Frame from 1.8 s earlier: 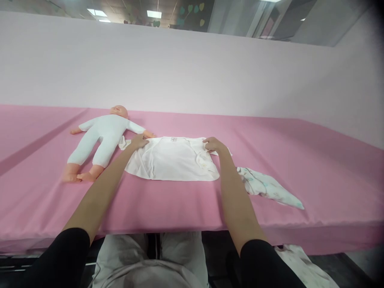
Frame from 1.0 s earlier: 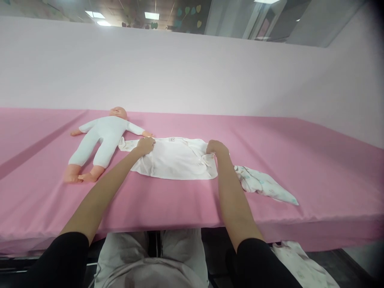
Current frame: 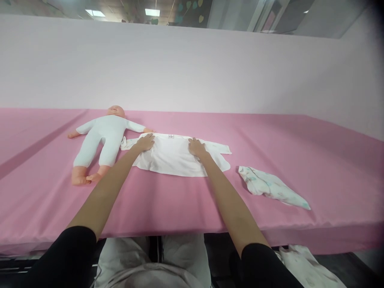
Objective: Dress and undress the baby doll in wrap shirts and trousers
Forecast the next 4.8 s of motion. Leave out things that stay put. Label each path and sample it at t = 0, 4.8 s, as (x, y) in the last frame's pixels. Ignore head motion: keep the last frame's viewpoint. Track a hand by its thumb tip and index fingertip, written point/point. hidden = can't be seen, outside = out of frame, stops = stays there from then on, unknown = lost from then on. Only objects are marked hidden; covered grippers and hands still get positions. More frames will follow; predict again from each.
baby doll with white body: (108, 130) (177, 141)
right hand: (191, 143)/(189, 140) (154, 139)/(147, 127)

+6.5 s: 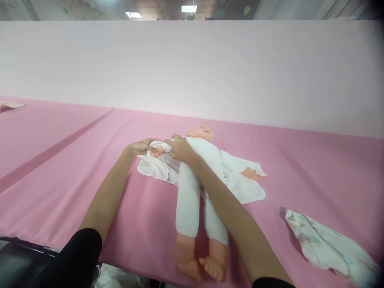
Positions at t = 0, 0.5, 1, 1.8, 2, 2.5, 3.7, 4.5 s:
white baby wrap shirt: (169, 166) (168, 167) (169, 165) (171, 161) (172, 159) (171, 157) (180, 159) (189, 148)
right hand: (171, 149)/(165, 142) (170, 149)/(169, 143) (170, 147)/(171, 143) (194, 138)/(194, 135) (211, 137)/(212, 141) (207, 137)/(210, 145) (217, 143)/(220, 149) (241, 155)/(237, 158)

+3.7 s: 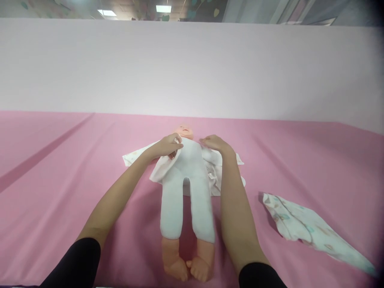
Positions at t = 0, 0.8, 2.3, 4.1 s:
white baby wrap shirt: (165, 162) (175, 149) (176, 150) (191, 155)
left hand: (183, 147)/(183, 145) (219, 165)/(221, 154) (215, 144)/(216, 141) unknown
right hand: (200, 142)/(203, 147) (222, 151)/(219, 154) (226, 140)/(227, 138) (199, 138)/(195, 137)

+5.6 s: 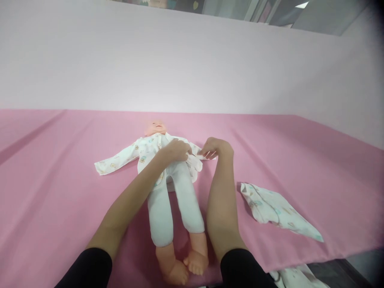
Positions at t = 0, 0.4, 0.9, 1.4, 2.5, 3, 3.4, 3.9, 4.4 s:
baby doll with white body: (164, 157) (164, 157) (164, 157) (164, 157) (164, 157) (166, 156) (157, 148) stops
left hand: (185, 153)/(191, 155) (188, 154)/(189, 161) (155, 138)/(148, 144) (162, 140)/(161, 143) (139, 149)/(141, 140) unknown
right hand: (199, 157)/(204, 154) (193, 159)/(197, 156) (186, 157)/(188, 155) (189, 145)/(186, 148) (177, 142)/(174, 139) (184, 153)/(177, 146) (175, 144)/(174, 139) (163, 141)/(165, 141) unknown

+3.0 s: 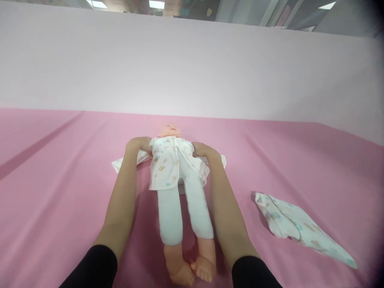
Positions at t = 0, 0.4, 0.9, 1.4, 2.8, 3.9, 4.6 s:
baby doll with white body: (176, 159) (169, 150) stops
white baby wrap shirt: (173, 158) (167, 149) (168, 152) (167, 151) (175, 151) (169, 155) (167, 148)
right hand: (194, 157)/(187, 150) (186, 147)/(184, 142) (175, 144)/(177, 144) unknown

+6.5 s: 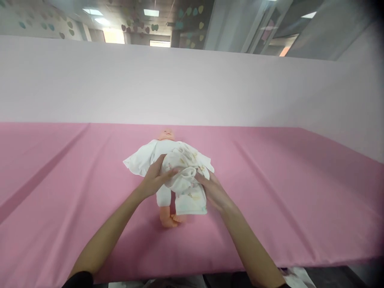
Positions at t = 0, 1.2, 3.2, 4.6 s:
patterned baby trousers: (187, 176) (170, 173) (181, 163) (183, 197)
left hand: (176, 168)/(174, 160) (173, 166)/(175, 169) (173, 127)/(171, 127) (176, 151)/(166, 147)
right hand: (194, 171)/(188, 163) (165, 183)/(174, 152) (204, 130)/(224, 129) (198, 155)/(207, 158)

